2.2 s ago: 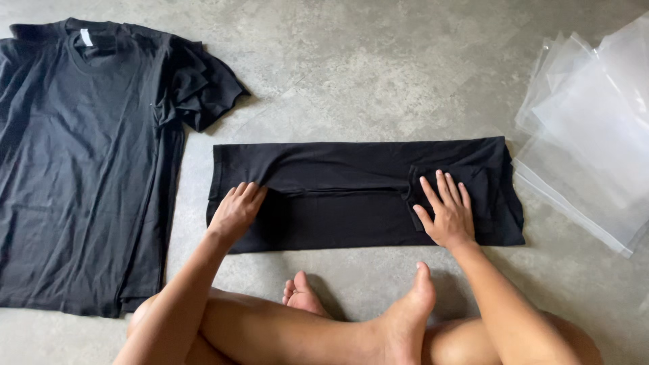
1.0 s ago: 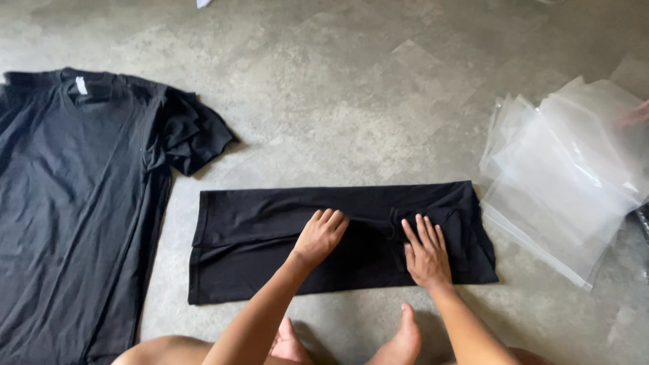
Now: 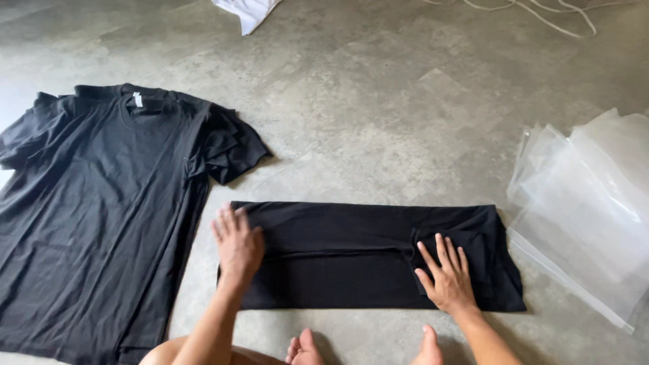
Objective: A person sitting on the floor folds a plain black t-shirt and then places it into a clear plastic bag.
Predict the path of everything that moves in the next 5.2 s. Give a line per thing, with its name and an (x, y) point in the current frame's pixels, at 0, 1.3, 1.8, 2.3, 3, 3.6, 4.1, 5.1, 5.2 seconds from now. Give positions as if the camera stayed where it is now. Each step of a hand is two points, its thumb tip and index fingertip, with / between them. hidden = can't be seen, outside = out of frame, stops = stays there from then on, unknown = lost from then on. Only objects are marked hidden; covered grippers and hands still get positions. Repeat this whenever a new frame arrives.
black t-shirt: (370, 257) (355, 253) (351, 253) (358, 254) (458, 258) (454, 256) (445, 261) (420, 256) (417, 256)
left hand: (260, 237)/(242, 215) (229, 226)/(217, 224) (239, 226)/(238, 223) (245, 201)/(239, 197) (482, 209)/(485, 187) (525, 232)/(530, 217) (409, 265)/(397, 235) (382, 270)/(379, 242) (365, 265)/(361, 239)
right hand: (420, 277)/(421, 249) (259, 301)/(262, 287) (216, 315)/(225, 310) (233, 292)/(232, 296) (502, 293)/(506, 270) (509, 287)/(516, 290) (460, 270)/(481, 251) (409, 268)/(415, 243) (430, 267)/(436, 243)

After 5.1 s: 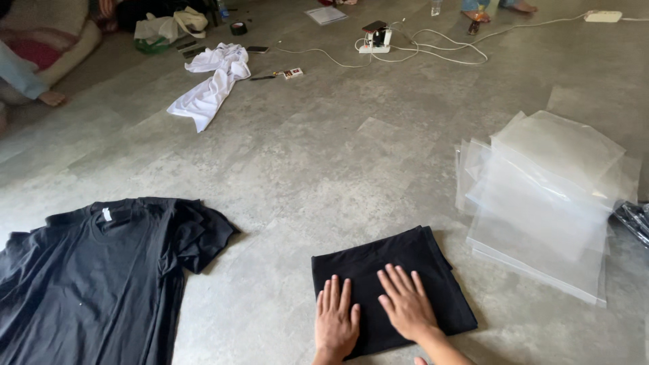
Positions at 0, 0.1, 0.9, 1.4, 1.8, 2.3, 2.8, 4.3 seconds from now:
black t-shirt: (390, 288) (389, 289) (390, 291) (388, 292) (387, 297) (373, 297) (347, 299) (348, 316)
left hand: (359, 312)/(348, 285) (341, 312)/(332, 288) (355, 318)/(345, 293) (357, 312)/(343, 292) (345, 282)/(330, 259) (323, 289)/(304, 272) (338, 345)/(319, 311) outside/(377, 360)
right hand: (382, 302)/(380, 276) (402, 296)/(400, 271) (381, 304)/(379, 279) (409, 287)/(414, 264) (354, 285)/(351, 260) (432, 281)/(437, 255) (362, 343)/(367, 324) (344, 349)/(349, 327)

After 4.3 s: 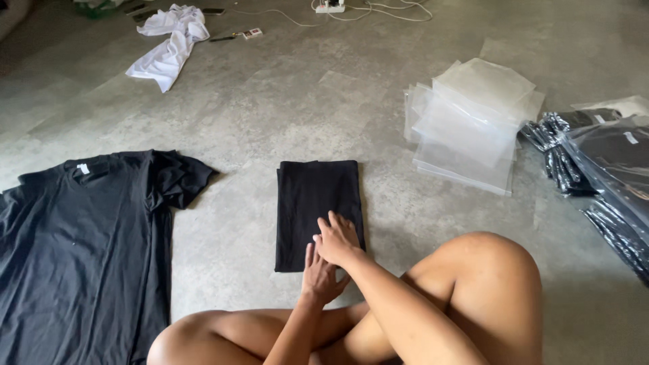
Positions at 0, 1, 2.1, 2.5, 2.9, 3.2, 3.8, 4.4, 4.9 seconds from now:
clear plastic bag: (469, 142) (469, 142) (469, 142) (469, 142) (465, 150) (455, 137) (338, 193) (377, 177) (383, 175)
left hand: (356, 279)/(344, 243) (323, 243)/(297, 231) (329, 250)/(315, 228) (330, 249)/(317, 226) (331, 249)/(318, 226) (329, 250)/(316, 227) (299, 229)/(300, 226) (351, 272)/(325, 233) (337, 248)/(303, 235)
right hand: (318, 241)/(321, 227) (326, 232)/(325, 213) (326, 222)/(329, 204) (439, 179)/(451, 164) (438, 184)/(437, 181) (424, 171)/(421, 170) (347, 255)/(325, 247) (385, 233)/(377, 205) (383, 237)/(374, 208)

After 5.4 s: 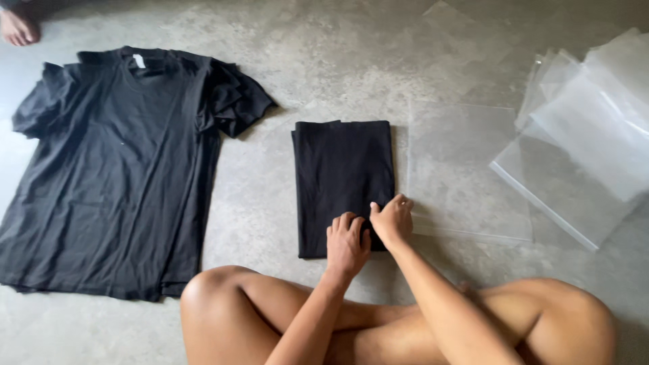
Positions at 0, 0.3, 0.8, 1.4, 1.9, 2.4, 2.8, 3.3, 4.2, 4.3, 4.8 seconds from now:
black t-shirt: (345, 188) (341, 189) (351, 193) (356, 199) (354, 200) (356, 200) (355, 202) (352, 202) (351, 202) (351, 201) (358, 206)
left hand: (369, 240)/(364, 230) (361, 202)/(352, 198) (365, 185)/(367, 173) (312, 188)/(312, 202) (359, 227)/(357, 201) (340, 235)/(334, 208) (343, 270)/(324, 220) (354, 274)/(337, 220) (354, 271)/(339, 220) (351, 243)/(340, 218) (320, 154)/(311, 156)
right hand: (375, 210)/(397, 206) (362, 210)/(364, 201) (377, 197)/(363, 193) (393, 197)/(411, 177) (357, 219)/(354, 200) (365, 222)/(367, 199) (371, 222)/(377, 195) (375, 222)/(381, 198) (346, 229)/(343, 205) (348, 221)/(344, 200) (404, 143)/(415, 139)

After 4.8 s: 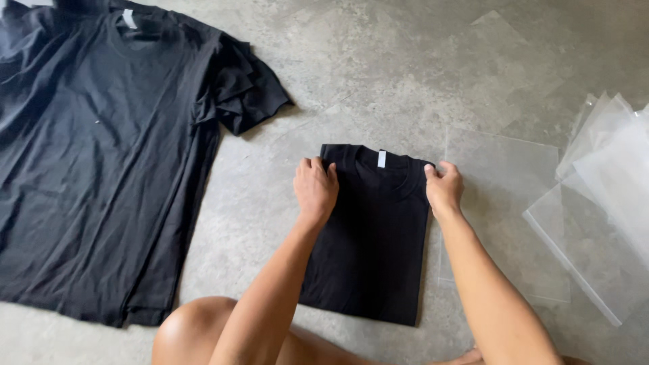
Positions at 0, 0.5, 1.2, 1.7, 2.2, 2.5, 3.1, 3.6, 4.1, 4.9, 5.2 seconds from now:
black t-shirt: (367, 233) (368, 229) (370, 234) (366, 227) (367, 232) (366, 240) (373, 245) (383, 231) (423, 245) (467, 280) (468, 293)
clear plastic bag: (502, 213) (502, 213) (502, 213) (502, 213) (502, 213) (502, 213) (502, 213) (502, 213) (502, 213) (373, 177) (356, 168)
left hand: (334, 172)/(322, 172) (321, 155)/(321, 162) (358, 197)/(346, 170) (319, 248)/(304, 225) (317, 266)/(310, 249) (327, 268)/(306, 249) (351, 271)/(351, 233) (375, 292)/(381, 253) (386, 258)/(398, 255) (380, 268)/(378, 259) (363, 251)/(372, 244)
right hand: (428, 168)/(441, 164) (428, 170)/(432, 163) (404, 206)/(420, 182) (389, 272)/(411, 251) (396, 280)/(417, 267) (406, 268)/(424, 266) (387, 258)/(401, 240) (378, 236)/(398, 226) (429, 223)/(440, 200) (479, 258)/(490, 228) (477, 273)/(490, 243)

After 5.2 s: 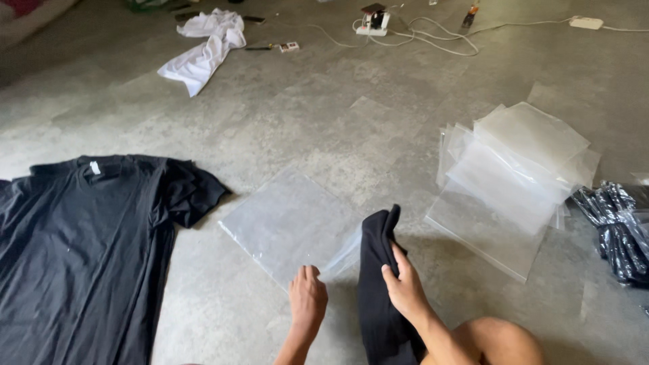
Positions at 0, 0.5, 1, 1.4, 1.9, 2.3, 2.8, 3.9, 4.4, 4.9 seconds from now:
black t-shirt: (387, 289) (360, 292) (354, 297) (372, 278) (376, 282) (379, 274) (376, 270) (371, 262) (366, 272) (367, 274)
clear plastic bag: (294, 228) (290, 225) (315, 241) (368, 243) (383, 267) (387, 272) (384, 262) (373, 256) (362, 273) (369, 272)
left hand: (311, 290)/(318, 282) (299, 256)/(295, 268) (342, 268)/(343, 253) (362, 308)/(339, 273) (368, 312)/(366, 295) (359, 327)/(358, 332) (384, 356)/(379, 330) (367, 316)/(365, 289) (366, 308)/(357, 277) (391, 294)/(398, 275)
right hand: (387, 270)/(389, 246) (362, 302)/(337, 280) (354, 308)/(337, 281) (370, 275)/(374, 251) (368, 265)/(373, 247) (372, 261)/(378, 246) (390, 267)/(385, 255) (393, 277)/(401, 273) outside/(329, 363) (328, 320)/(320, 311)

